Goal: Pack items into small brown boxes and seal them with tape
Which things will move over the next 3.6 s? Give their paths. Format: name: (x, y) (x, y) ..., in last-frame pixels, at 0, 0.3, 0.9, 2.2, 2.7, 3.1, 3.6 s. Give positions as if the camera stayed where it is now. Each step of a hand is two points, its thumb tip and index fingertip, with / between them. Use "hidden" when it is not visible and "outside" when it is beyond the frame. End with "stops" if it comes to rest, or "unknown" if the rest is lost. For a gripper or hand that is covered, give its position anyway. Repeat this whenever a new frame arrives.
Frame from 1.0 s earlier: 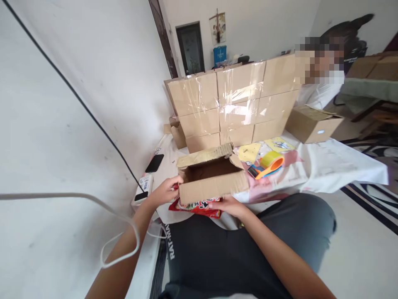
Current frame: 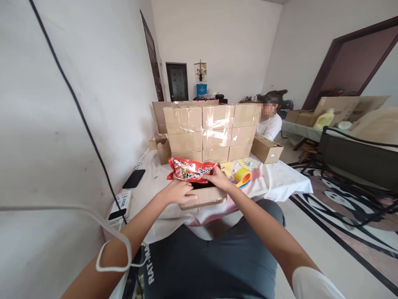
small brown cardboard box: (202, 191) (201, 191) (198, 187) (207, 184) stops
red snack packet: (193, 170) (201, 166) (201, 181) (201, 181) (201, 181) (201, 181) hidden
left hand: (196, 196)/(188, 195) (187, 185)/(182, 187) (174, 183)/(165, 175) (198, 184)/(199, 179) (197, 183)/(196, 173) (199, 181)/(196, 184) (185, 187)/(183, 177)
right hand: (201, 176)/(202, 167) (212, 171)/(214, 163) (203, 177)/(204, 169) (228, 184)/(224, 175) (224, 182)/(224, 170) (226, 191)/(223, 174) (223, 180)/(226, 170)

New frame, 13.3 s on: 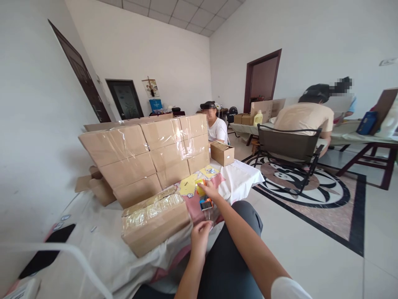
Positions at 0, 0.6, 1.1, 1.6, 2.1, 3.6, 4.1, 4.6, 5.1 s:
orange and blue tape dispenser with yellow roll: hidden (203, 197) (205, 193) (207, 187) (209, 185) (203, 191) stops

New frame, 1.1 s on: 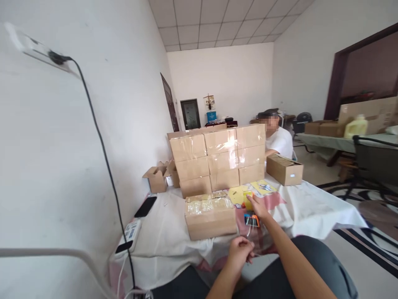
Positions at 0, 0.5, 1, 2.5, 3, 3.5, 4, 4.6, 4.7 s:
orange and blue tape dispenser with yellow roll: (256, 207) (260, 202) (263, 200) (255, 204) (254, 205) (256, 205) (257, 204) (253, 206) (253, 206)
left hand: (258, 239)/(252, 245) (258, 239)/(257, 242) (260, 239)/(258, 242) (251, 219)/(244, 210) (244, 216)/(242, 214) (248, 219)/(245, 223) (246, 218)/(247, 228) (248, 221)/(247, 228) (249, 223)/(248, 228)

